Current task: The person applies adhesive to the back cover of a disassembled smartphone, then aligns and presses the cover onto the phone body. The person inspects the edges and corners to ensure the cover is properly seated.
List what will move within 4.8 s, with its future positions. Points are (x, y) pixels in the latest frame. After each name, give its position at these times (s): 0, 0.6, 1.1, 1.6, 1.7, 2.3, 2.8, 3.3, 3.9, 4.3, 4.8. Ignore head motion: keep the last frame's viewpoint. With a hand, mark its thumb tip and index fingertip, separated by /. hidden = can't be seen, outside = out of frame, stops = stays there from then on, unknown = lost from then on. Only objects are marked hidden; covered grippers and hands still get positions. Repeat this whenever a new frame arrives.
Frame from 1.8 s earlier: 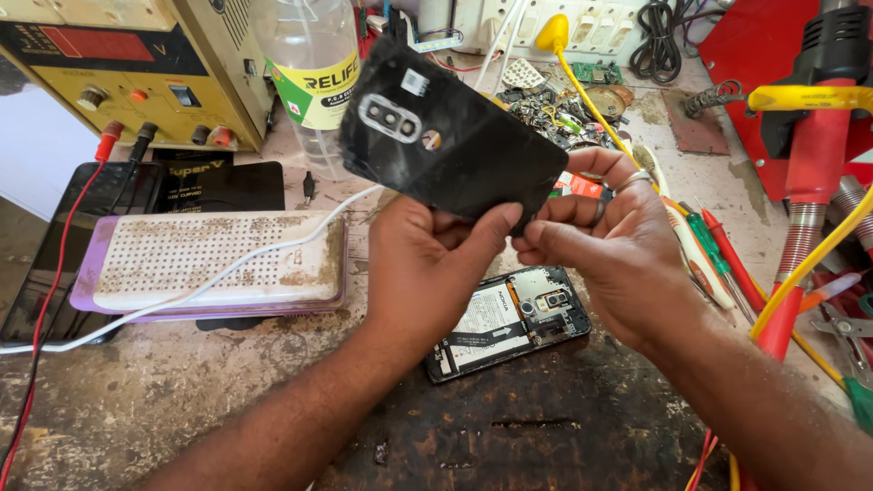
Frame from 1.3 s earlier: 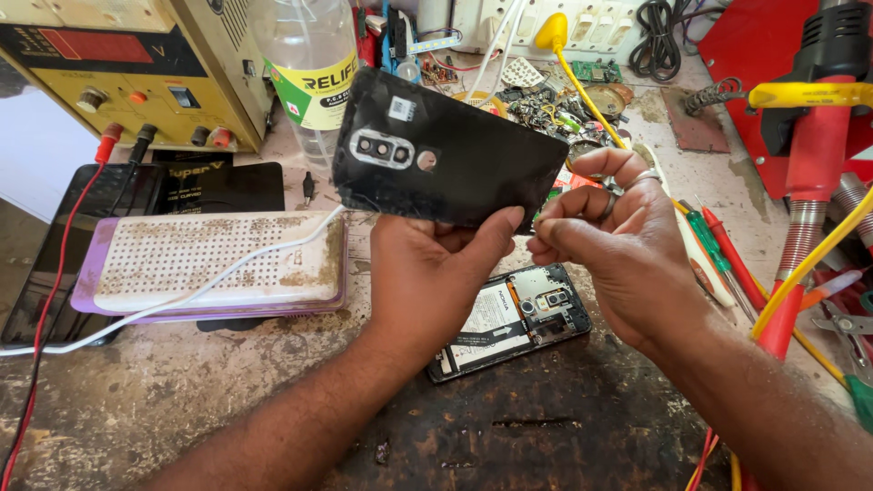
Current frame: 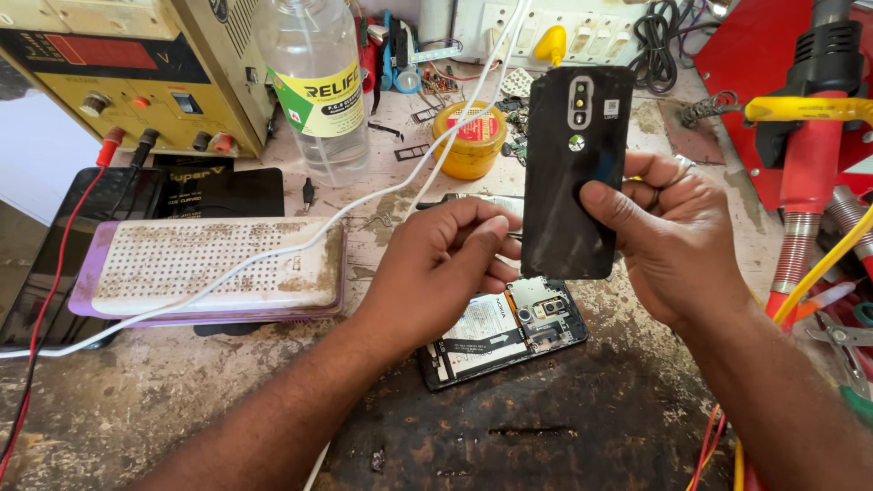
black phone back cover: (576, 173) (574, 182) (595, 162) (594, 167) (597, 166) (585, 172) (589, 164) (584, 178) (540, 207) (520, 232) (518, 260)
left hand: (502, 228)/(517, 227) (504, 250)/(501, 248) (449, 190)/(440, 224) (499, 231)/(502, 220) (492, 234)/(487, 222) (448, 192)/(442, 192) (497, 241)/(494, 234) (495, 254)/(480, 248) (461, 174)/(466, 153) (485, 197)/(491, 189) (478, 193)/(493, 203)
right hand: (596, 190)/(591, 165) (583, 207)/(604, 189) (612, 183)/(625, 157) (592, 200)/(616, 174) (587, 202)/(615, 177) (591, 198)/(610, 167) (590, 193)/(598, 162) (580, 206)/(600, 169) (553, 241)/(558, 200) (558, 240)/(545, 218) (609, 210)/(575, 199)

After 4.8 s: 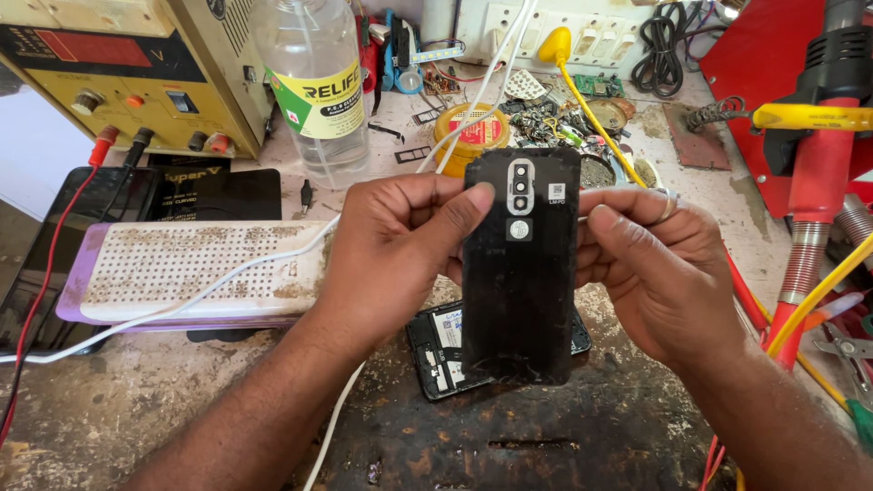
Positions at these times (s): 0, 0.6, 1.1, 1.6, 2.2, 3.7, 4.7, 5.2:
black phone back cover: (520, 266) (523, 278) (522, 275) (539, 271) (540, 265) (528, 247) (573, 211) (567, 225)
left hand: (480, 197)/(495, 207) (484, 200)/(497, 230) (496, 217)/(492, 246) (482, 203)/(503, 215) (489, 227)/(487, 221) (455, 190)/(472, 200) (493, 215)/(500, 220) (486, 227)/(486, 211)
right hand: (612, 215)/(578, 204) (590, 240)/(581, 211) (612, 206)/(582, 221) (610, 199)/(592, 206) (606, 207)/(599, 208) (541, 275)/(536, 250) (563, 254)/(564, 210) (540, 281)/(543, 255)

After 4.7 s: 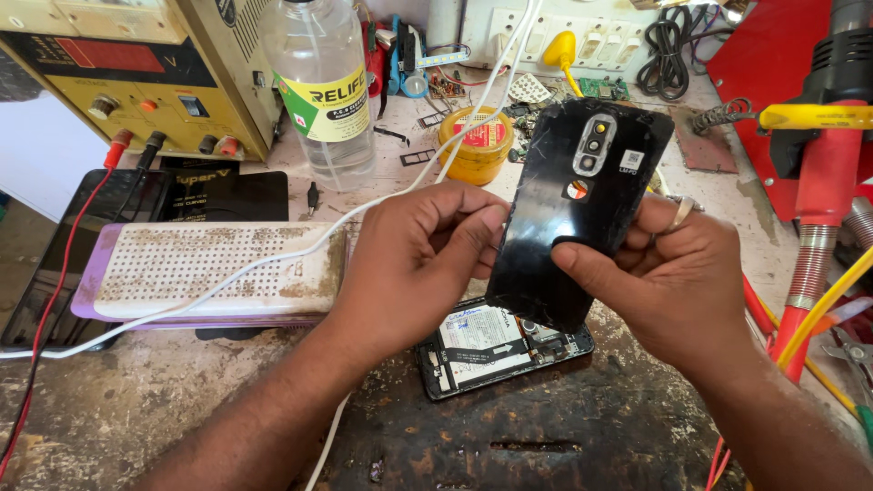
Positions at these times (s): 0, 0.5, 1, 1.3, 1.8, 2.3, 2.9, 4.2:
black phone back cover: (577, 214) (571, 228) (589, 200) (590, 204) (592, 185) (520, 203) (526, 228) (539, 250)
small razor blade: hidden hidden hidden hidden (606, 281) (588, 264) (619, 166) hidden
left hand: (497, 217)/(504, 222) (490, 229)/(490, 213) (488, 209)/(489, 209) (504, 228)/(516, 212) (522, 247)/(523, 222) (475, 206)/(480, 198) (492, 246)/(492, 244) (512, 306)/(546, 200)
right hand: (567, 257)/(568, 213) (543, 284)/(548, 258) (576, 246)/(581, 219) (568, 252)/(577, 234) (603, 206)/(586, 213) (612, 261)/(607, 237) (635, 183)/(646, 177) (554, 214)/(556, 199)

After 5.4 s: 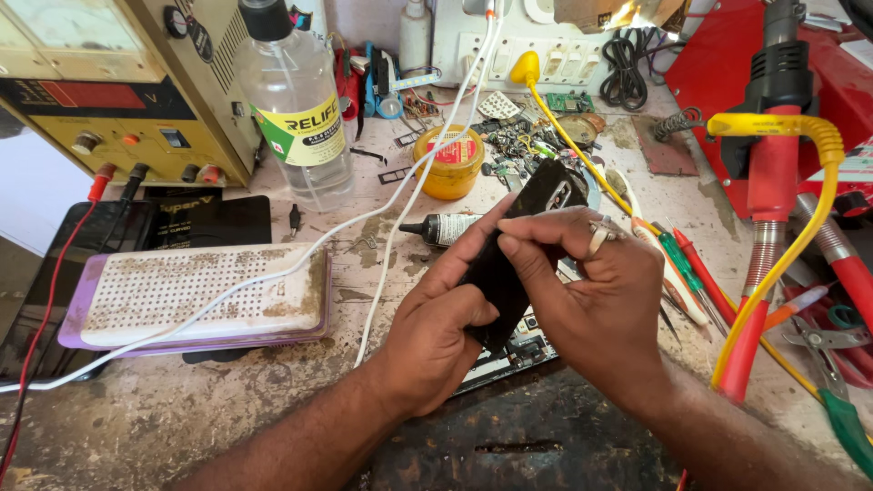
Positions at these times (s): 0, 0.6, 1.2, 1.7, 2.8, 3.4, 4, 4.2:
left hand: (490, 314)/(516, 206) (491, 315)/(518, 208) (493, 313)/(520, 208) (490, 315)/(513, 204) (501, 329)/(515, 204) stops
right hand: (514, 233)/(516, 219) (519, 233)/(520, 221) (527, 222)/(527, 209) (523, 221)/(523, 213) (517, 234)/(516, 218) (518, 231)/(518, 223) (503, 266)/(503, 254) (495, 263)/(498, 247)

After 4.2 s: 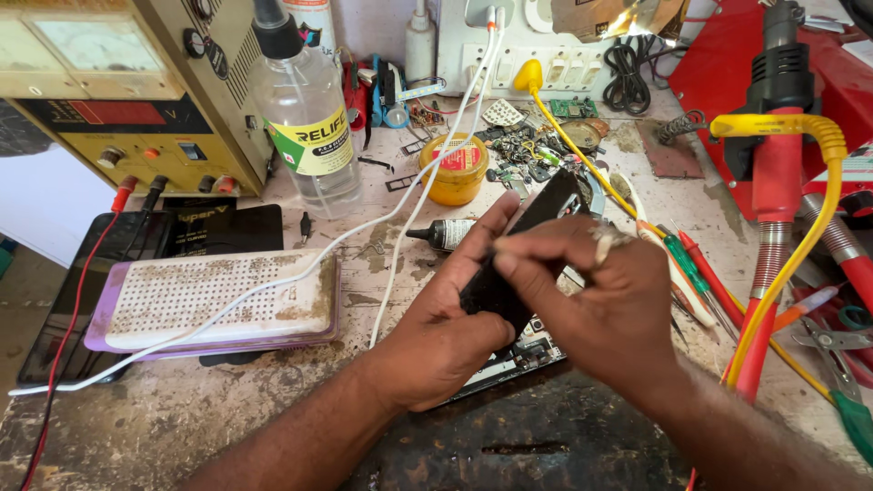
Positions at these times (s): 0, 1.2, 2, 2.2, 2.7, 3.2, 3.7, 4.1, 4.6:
black phone back cover: (518, 254) (480, 266) (487, 277) (486, 278) (489, 276) (485, 278) (491, 254) (476, 258) (456, 262)
small razor blade: hidden (511, 237) (546, 207) (543, 212) (557, 203) (551, 213) (552, 218) (552, 222) (593, 193)
left hand: (506, 334)/(514, 204) (495, 244)/(506, 215) (504, 265)/(528, 242) (501, 265)/(527, 249) (504, 264)/(524, 245) (501, 259)/(523, 248) (506, 267)/(512, 265) (521, 286)/(538, 221) (469, 239)/(483, 226)
right hand: (500, 267)/(503, 251) (525, 252)/(525, 240) (567, 224)/(569, 207) (561, 229)/(563, 213) (572, 221)/(576, 205) (568, 225)/(568, 211) (549, 239)/(546, 219) (557, 232)/(556, 227) (606, 199)/(605, 214)

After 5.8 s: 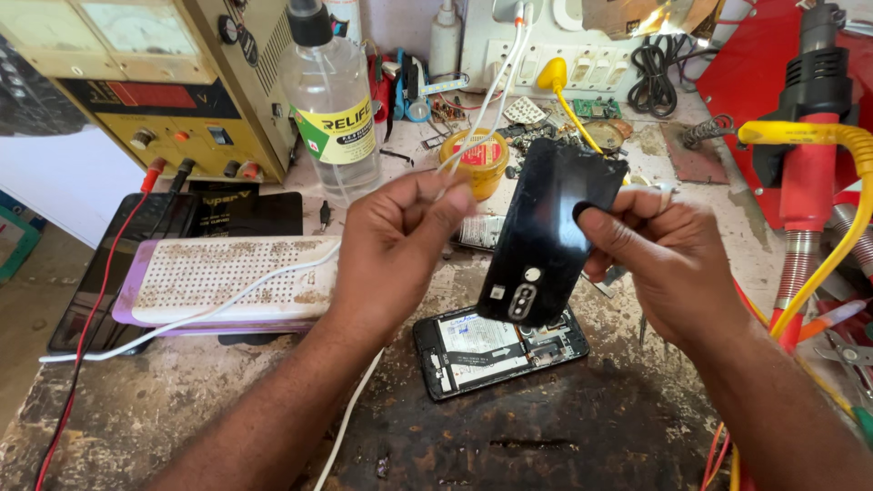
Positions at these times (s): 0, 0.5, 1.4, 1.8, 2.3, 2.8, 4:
black phone back cover: (551, 232) (534, 289) (504, 333) (498, 331) (505, 336) (510, 333) (522, 272)
opened smartphone body: (501, 348) (501, 348) (501, 348) (501, 348) (501, 348) (503, 343) (514, 278)
left hand: (458, 194)/(469, 188) (486, 272)/(497, 239) (384, 446)/(383, 438) (443, 458)/(404, 355) (470, 412)/(421, 298) (467, 403)/(419, 285) (493, 266)/(499, 262)
right hand: (594, 222)/(592, 226) (560, 340)/(564, 291) (535, 373)/(489, 262) (533, 368)/(488, 252) (544, 371)/(493, 249) (549, 371)/(501, 263) (549, 319)/(578, 209)

